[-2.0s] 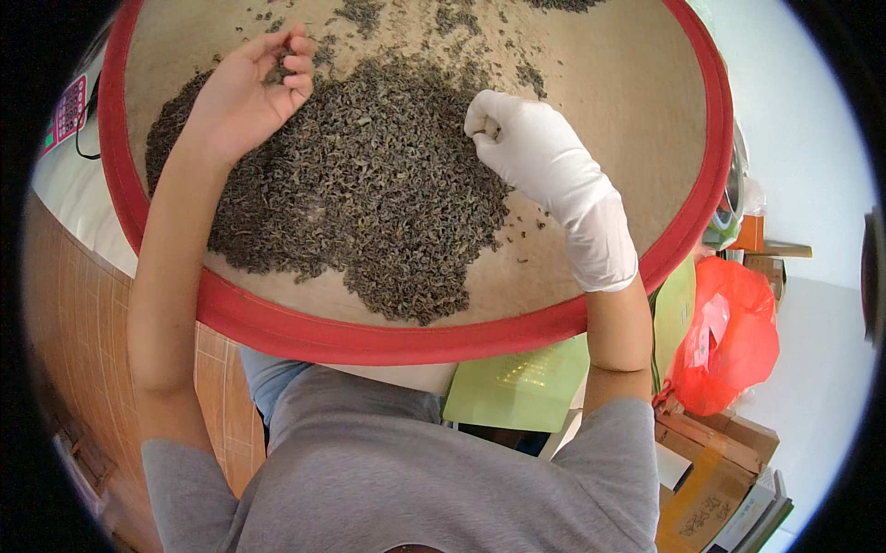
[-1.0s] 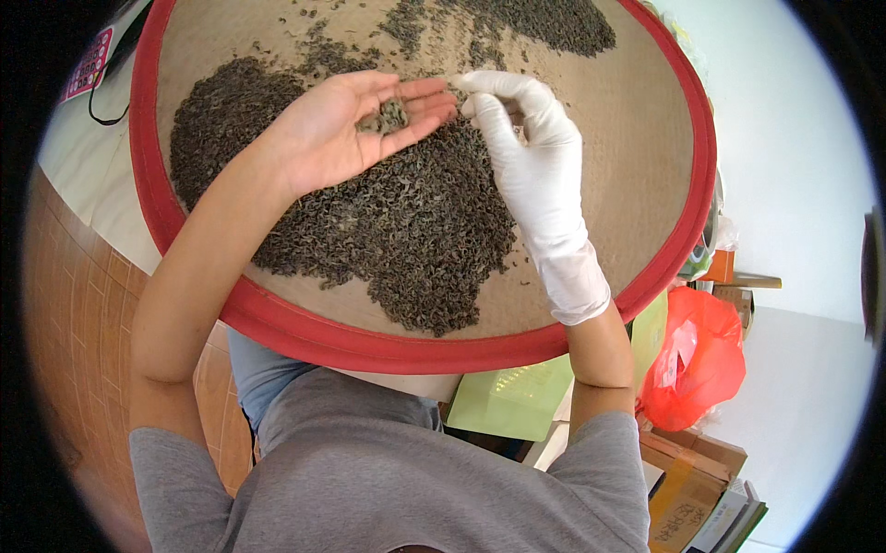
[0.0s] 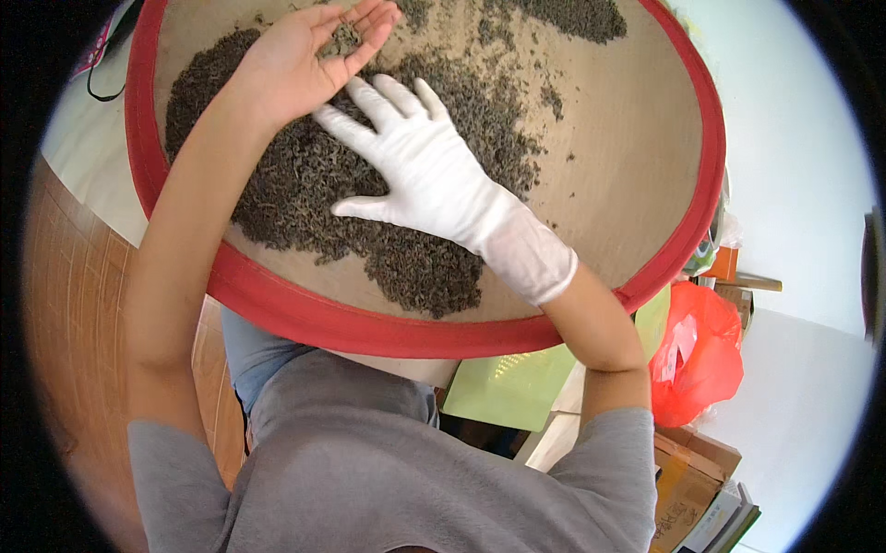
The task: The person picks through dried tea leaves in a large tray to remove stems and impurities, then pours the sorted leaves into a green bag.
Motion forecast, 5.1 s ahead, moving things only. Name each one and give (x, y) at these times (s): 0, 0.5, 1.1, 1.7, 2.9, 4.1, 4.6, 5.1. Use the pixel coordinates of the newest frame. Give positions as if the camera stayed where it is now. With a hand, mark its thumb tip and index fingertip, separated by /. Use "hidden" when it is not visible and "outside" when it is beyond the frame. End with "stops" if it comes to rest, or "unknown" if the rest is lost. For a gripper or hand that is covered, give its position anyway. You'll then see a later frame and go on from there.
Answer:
small bunch of pale tea leaves and stems: (341, 39) (334, 32) (326, 25) (327, 28) (392, 101) (336, 50) (328, 49) (325, 45)
large pile of dried tea leaves: (363, 177) (359, 184) (376, 170) (360, 170) (396, 169) stops
left hand: (336, 10)/(365, 6) outside outside outside (411, 58)/(437, 81) (354, 20)/(378, 21) (348, 17)/(372, 17) (343, 14)/(368, 13)
right hand: (343, 200)/(328, 108) (326, 170)/(310, 127) (492, 55)/(475, 67) (344, 181)/(346, 168) (528, 38)/(519, 17) (506, 154)/(474, 137) (484, 248)/(487, 235) (491, 264)/(474, 255)

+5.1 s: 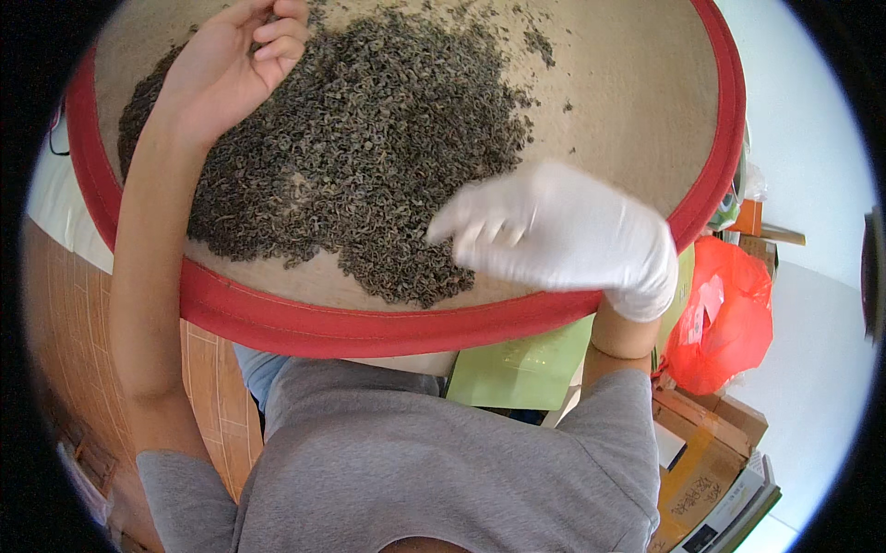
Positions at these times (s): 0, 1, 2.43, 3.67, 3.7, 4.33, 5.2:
small bunch of pale tea leaves and stems: (260, 35) (274, 34) hidden (286, 54) (307, 54) (354, 97) (267, 31)
left hand: outside outside outside (321, 8)/(340, 13) (329, 15)/(350, 22) (375, 56)/(394, 78) outside
right hand: (471, 252)/(454, 239) (466, 308)/(462, 308) (471, 239)/(467, 237) (444, 209)/(444, 203) (441, 199)/(438, 190) (464, 98)/(451, 66) (450, 94)/(430, 79)

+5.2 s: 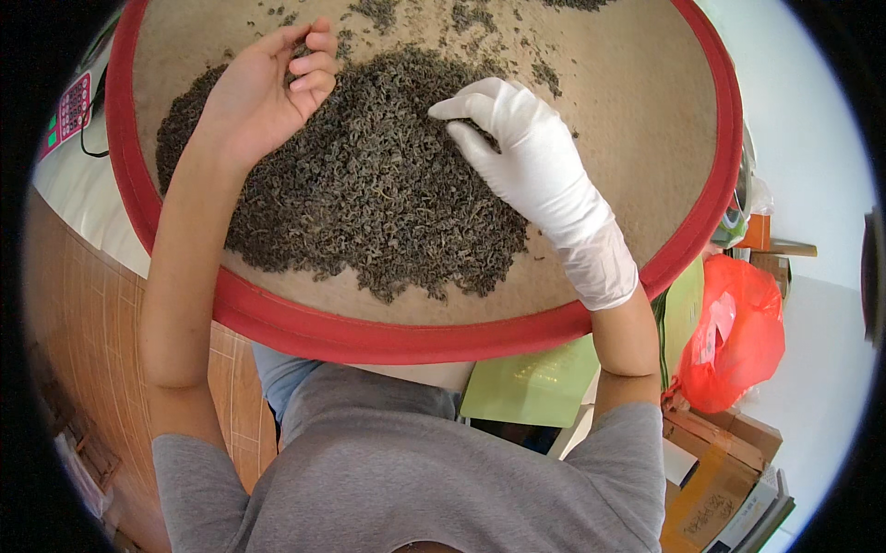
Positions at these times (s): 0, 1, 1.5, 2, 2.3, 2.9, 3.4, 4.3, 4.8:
small bunch of pale tea leaves and stems: (296, 64) (350, 90) (391, 147) (320, 71) (311, 67) (302, 63) (276, 49) (282, 47) (283, 54)
left hand: (307, 28)/(326, 25) (371, 55)/(384, 70) (413, 101)/(432, 128) (335, 37)/(350, 41) (324, 37)/(333, 40) (317, 28)/(322, 29) (285, 13)/(288, 15) (283, 17)/(294, 15) (292, 18)/(305, 19)
right hand: (461, 124)/(443, 111) (424, 123)/(405, 124) (429, 122)/(422, 94) (519, 112)/(528, 105) (447, 157)/(448, 126) (460, 98)/(441, 76) (481, 51)/(474, 27) (403, 81)/(409, 73) (497, 46)/(461, 42)

